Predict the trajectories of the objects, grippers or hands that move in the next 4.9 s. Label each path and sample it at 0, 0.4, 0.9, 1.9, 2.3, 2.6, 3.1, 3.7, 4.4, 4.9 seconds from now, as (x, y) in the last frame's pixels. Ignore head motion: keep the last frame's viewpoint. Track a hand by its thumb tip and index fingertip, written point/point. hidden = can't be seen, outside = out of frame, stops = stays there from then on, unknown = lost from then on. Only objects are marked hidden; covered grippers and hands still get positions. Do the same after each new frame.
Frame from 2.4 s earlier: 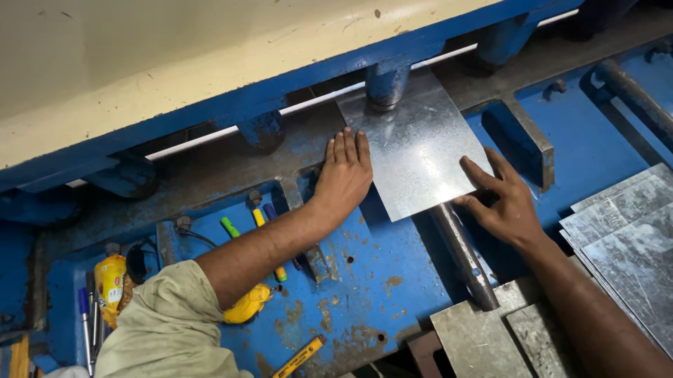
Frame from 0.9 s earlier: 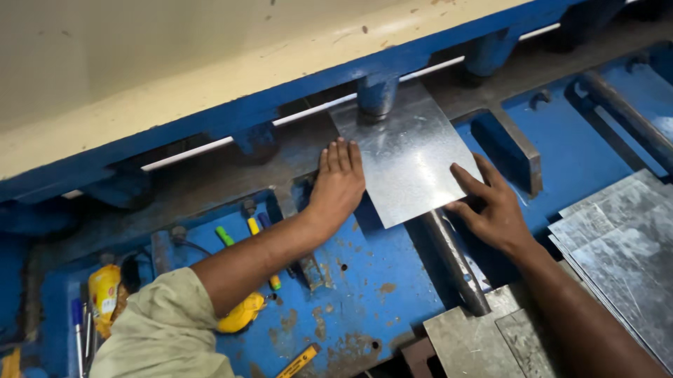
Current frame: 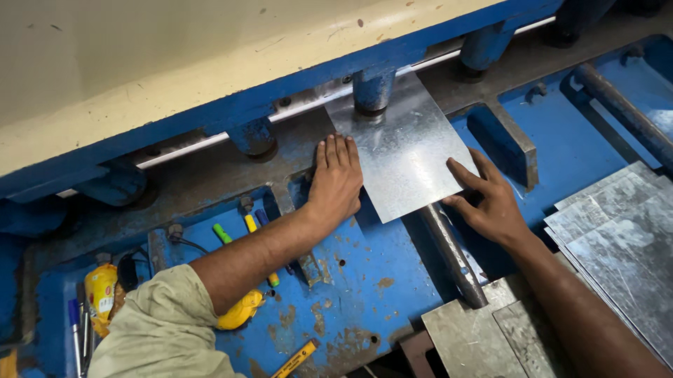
small galvanized metal sheet: (402, 147) (401, 147) (346, 133) hidden hidden hidden hidden hidden hidden hidden
medium galvanized metal sheet: hidden hidden hidden outside outside outside (631, 345) (457, 207) (410, 144) (410, 143)
left hand: (348, 186)/(346, 137) (349, 174)/(347, 138) (339, 187)/(324, 168) outside outside outside (527, 295)/(513, 288) (353, 156)/(358, 151) (357, 168)/(363, 144) (360, 166)/(363, 140)
right hand: (443, 203)/(448, 163) (459, 201)/(450, 171) (413, 136)/(432, 126) outside outside outside outside (487, 340)/(475, 265) (456, 194)/(468, 136) (469, 194)/(476, 150)

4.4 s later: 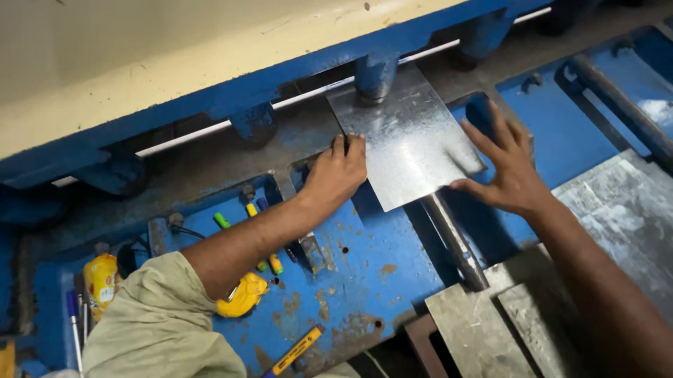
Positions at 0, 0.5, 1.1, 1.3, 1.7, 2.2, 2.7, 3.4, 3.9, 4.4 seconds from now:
left hand: (353, 160)/(358, 137) (356, 158)/(358, 132) (354, 159)/(357, 133) (355, 158)/(358, 132) (355, 158)/(359, 132) (356, 158)/(359, 132) (356, 159)/(360, 133) (355, 162)/(360, 133) (361, 164)/(359, 134) (402, 210)/(356, 141)
right hand: (451, 185)/(462, 128) (463, 186)/(470, 143) (461, 185)/(468, 143) (461, 184)/(468, 143) (462, 183)/(469, 141) (464, 183)/(470, 143) (464, 182)/(470, 142) (463, 183)/(469, 142) (462, 182)/(467, 142) (481, 177)/(473, 148)

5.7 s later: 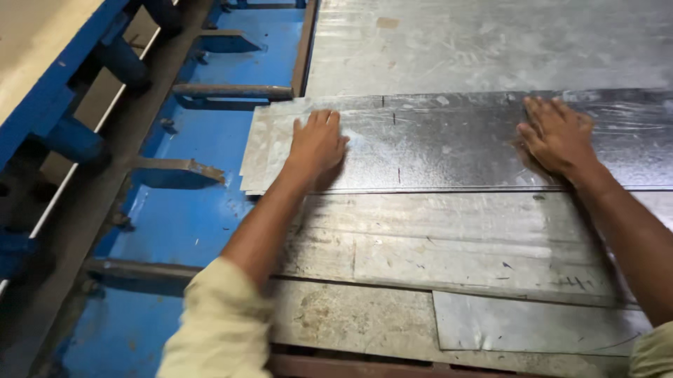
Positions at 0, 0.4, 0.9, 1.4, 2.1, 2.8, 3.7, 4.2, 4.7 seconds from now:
long marked galvanized metal sheet: (473, 144) (450, 144) (421, 206) (363, 231) (230, 308) (128, 345) (113, 314) (71, 307) (70, 355)
left hand: (345, 138)/(333, 112) (348, 125)/(336, 121) (331, 240)/(318, 182) (277, 218)/(265, 210) (75, 271)/(80, 259) (144, 325)/(133, 335) (178, 346)/(183, 317) (177, 322)/(165, 321) (92, 350)/(80, 331)
right hand: (519, 128)/(527, 98) (527, 125)/(535, 99) (488, 151)/(492, 126) (404, 193)/(399, 167) (403, 212)/(399, 182) (326, 232)/(328, 198) (230, 205)/(221, 190) (208, 202)/(203, 175) (136, 182)/(134, 161)

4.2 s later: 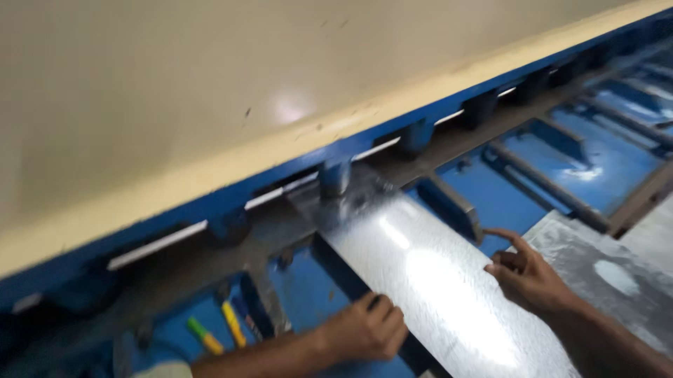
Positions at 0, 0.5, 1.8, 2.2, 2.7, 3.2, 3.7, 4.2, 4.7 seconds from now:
long marked galvanized metal sheet: (447, 294) (451, 330) (437, 322) (429, 313) (426, 309) (425, 308) (426, 309) (428, 308) (423, 312)
left hand: (391, 326)/(384, 316) (340, 289)/(347, 271) (327, 253)/(324, 247) (325, 253)/(323, 244) (321, 252)/(320, 247) (319, 252)/(317, 244) (318, 252)/(317, 242) (317, 249)/(316, 240) (316, 253)/(315, 246)
right hand: (483, 261)/(486, 234) (455, 207)/(456, 187) (438, 265)/(435, 232) (443, 265)/(439, 240) (444, 261)/(438, 236) stops

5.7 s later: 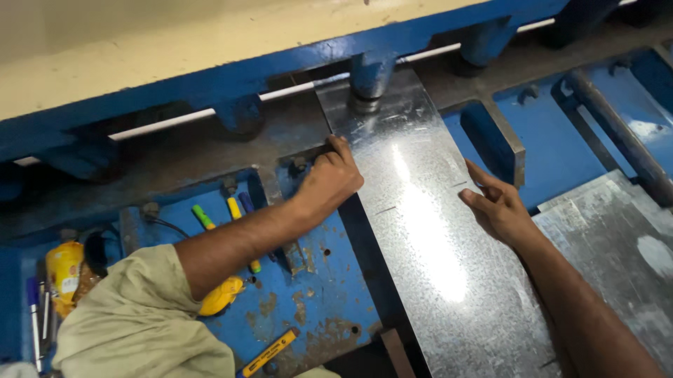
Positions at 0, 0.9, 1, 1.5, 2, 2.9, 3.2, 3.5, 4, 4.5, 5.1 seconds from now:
left hand: (333, 157)/(339, 136) (335, 154)/(338, 137) (335, 153)/(339, 136) (345, 150)/(354, 124) (358, 175)/(357, 165) (336, 149)/(335, 144) (334, 149)/(333, 144) (336, 148)/(334, 143) (336, 151)/(334, 143) (331, 159)/(333, 137) (337, 172)/(337, 139)
right hand: (465, 191)/(466, 165) (464, 191)/(465, 164) (464, 190)/(466, 164) (449, 158)/(463, 117) (482, 204)/(490, 170) (476, 223)/(477, 194) (475, 220)/(476, 191) (473, 218)/(476, 191) (473, 220)/(478, 195) (477, 225)/(478, 197) (480, 223)/(478, 193)

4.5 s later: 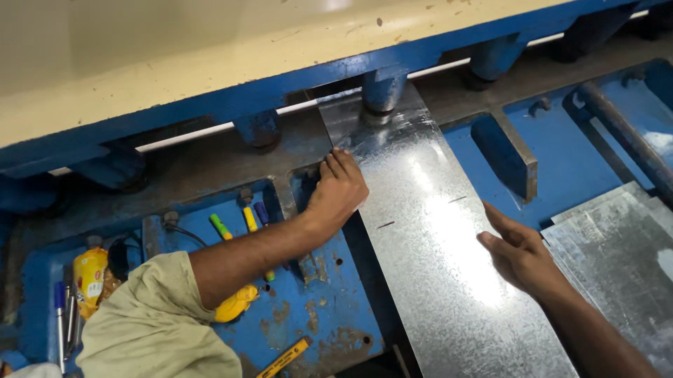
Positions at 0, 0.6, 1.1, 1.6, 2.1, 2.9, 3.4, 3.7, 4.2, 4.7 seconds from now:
long marked galvanized metal sheet: (436, 239) (437, 253) (442, 258) (433, 254) (437, 227) (437, 235) stops
left hand: (340, 172)/(342, 150) (347, 184)/(346, 152) (341, 174)/(340, 154) (347, 190)/(361, 157) (348, 186)/(355, 155) (345, 171)/(346, 145) (342, 172)/(345, 145) stops
right hand: (487, 236)/(488, 207) (490, 234)/(488, 204) (487, 233)/(487, 200) (448, 166)/(447, 141) (484, 229)/(489, 195) (488, 230)/(488, 206) stops

